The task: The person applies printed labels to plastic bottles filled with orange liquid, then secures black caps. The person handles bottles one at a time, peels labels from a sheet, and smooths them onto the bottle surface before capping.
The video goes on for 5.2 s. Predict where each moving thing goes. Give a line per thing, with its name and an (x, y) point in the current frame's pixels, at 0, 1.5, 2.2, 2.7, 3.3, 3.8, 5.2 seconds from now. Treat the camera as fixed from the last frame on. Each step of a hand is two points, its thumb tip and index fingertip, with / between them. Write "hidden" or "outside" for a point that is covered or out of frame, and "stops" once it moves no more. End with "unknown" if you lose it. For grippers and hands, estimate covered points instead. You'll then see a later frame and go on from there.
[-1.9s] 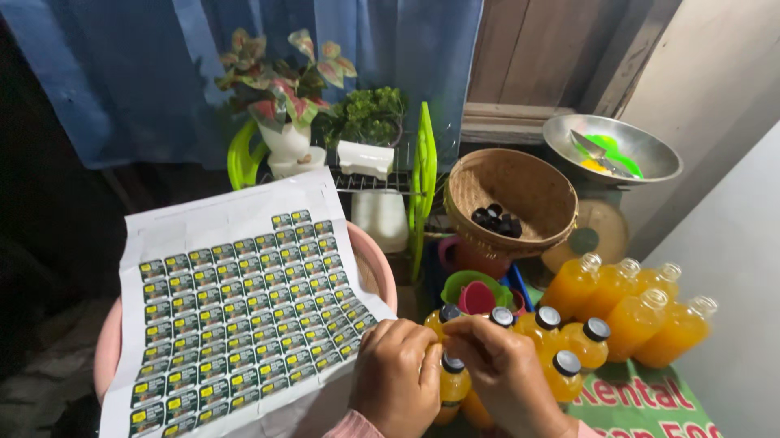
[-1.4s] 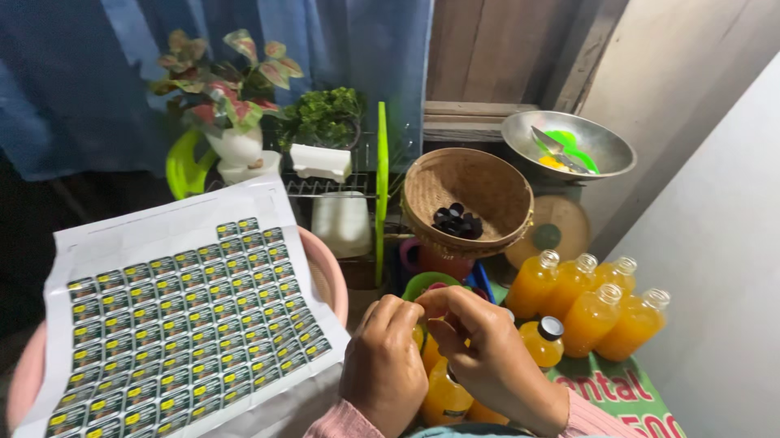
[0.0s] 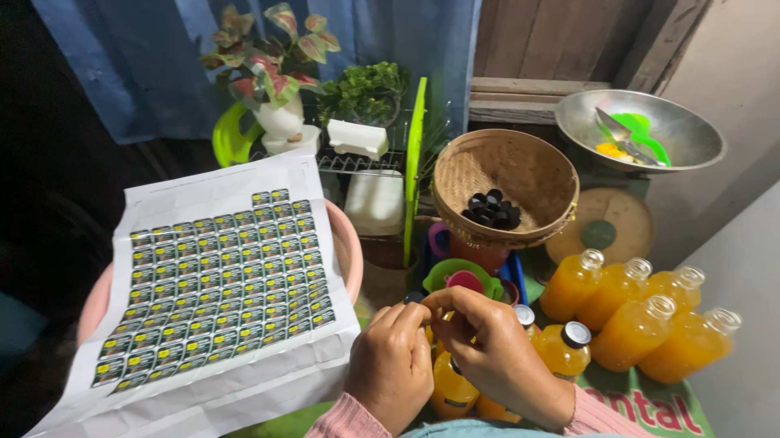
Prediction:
black bottle cap: hidden hidden hidden (491, 192) (507, 224) (503, 271) outside
left hand: (417, 333)/(424, 323) (484, 250)/(483, 210) (461, 245)/(468, 231) (475, 226)/(472, 211) (501, 216)/(500, 211) (533, 281)/(523, 266) (762, 437)/(734, 411)
right hand: (438, 326)/(426, 308) (513, 223)/(513, 206) (477, 238)/(481, 237) (494, 202)/(495, 194) (515, 221)/(506, 207) (510, 295)/(510, 265) outside

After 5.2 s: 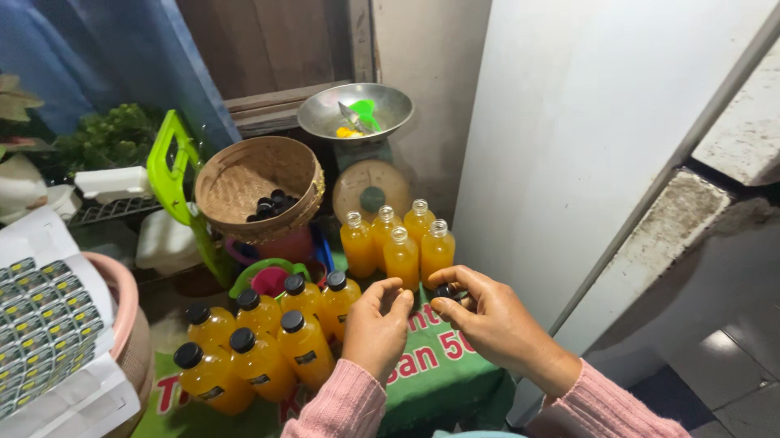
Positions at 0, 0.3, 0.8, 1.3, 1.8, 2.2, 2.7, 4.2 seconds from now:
black bottle cap: (447, 293) (465, 282) hidden hidden hidden hidden hidden (351, 136)
plastic bottle of orange liquid: (401, 260) (401, 260) (401, 260) (401, 260) (394, 271) (393, 271) (364, 229) (348, 224)
left hand: (408, 294)/(404, 284) (431, 282)/(425, 273) (404, 239)/(400, 231) (361, 221)/(357, 215) (344, 220)/(342, 218) (360, 232)/(356, 228) (381, 246)/(342, 205) (356, 200)/(349, 179)
right hand: (437, 304)/(433, 287) (455, 292)/(451, 276) (438, 242)/(434, 246) (398, 230)/(409, 228) (388, 254)/(396, 230) (386, 253)/(396, 236) (344, 208)/(358, 196) (364, 122)/(348, 129)

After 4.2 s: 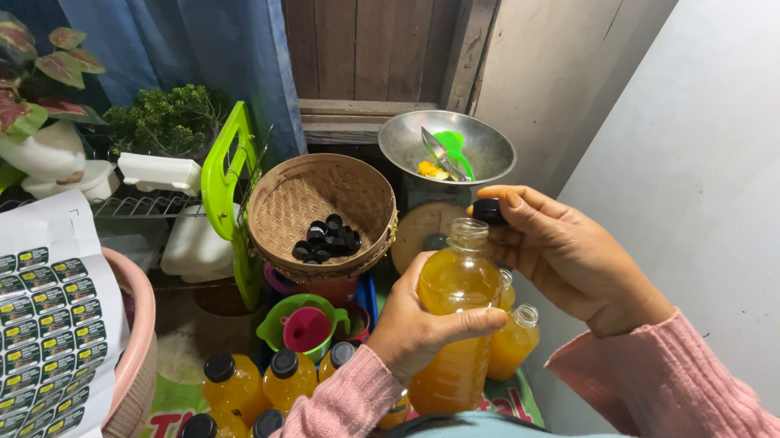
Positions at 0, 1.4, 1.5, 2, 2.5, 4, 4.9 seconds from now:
black bottle cap: (489, 212) (444, 200) (440, 198) (422, 212) (422, 213) (472, 334) (472, 338)
plastic bottle of orange liquid: (455, 322) (435, 285) (426, 281) (411, 288) (411, 288) (451, 370) (453, 374)
left hand: (495, 317)/(472, 266) (469, 268)/(439, 235) (463, 265)/(432, 232) (446, 276)/(412, 239) (444, 275)/(414, 241) (466, 376)/(470, 326) (464, 387)/(461, 334)
right hand: (515, 201)/(485, 200) (458, 206)/(442, 187) (453, 202)/(438, 184) (429, 217)/(415, 197) (431, 221)/(415, 202) (460, 351)/(461, 325) (466, 349)/(463, 325)

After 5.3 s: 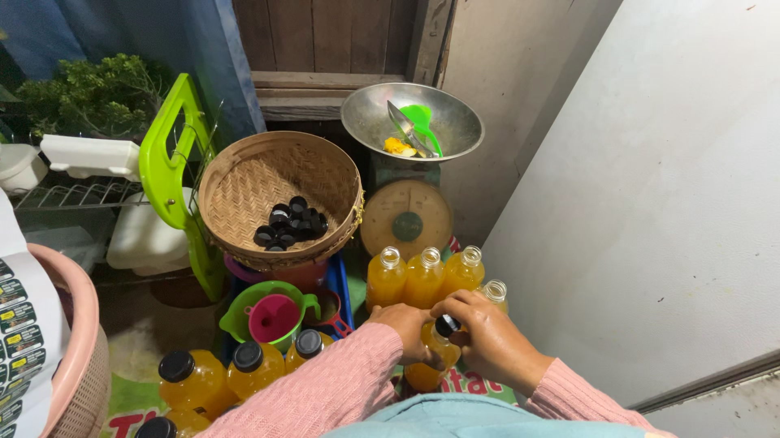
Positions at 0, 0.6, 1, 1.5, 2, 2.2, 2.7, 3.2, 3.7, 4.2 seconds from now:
right hand: (454, 341)/(435, 319) (456, 343)/(436, 319) (463, 341)/(434, 320) (434, 337)/(460, 327) (449, 341)/(435, 321) (454, 340)/(433, 323) (448, 340)/(434, 318) (445, 341)/(437, 314) (439, 338)/(445, 317) (454, 344)/(429, 320)

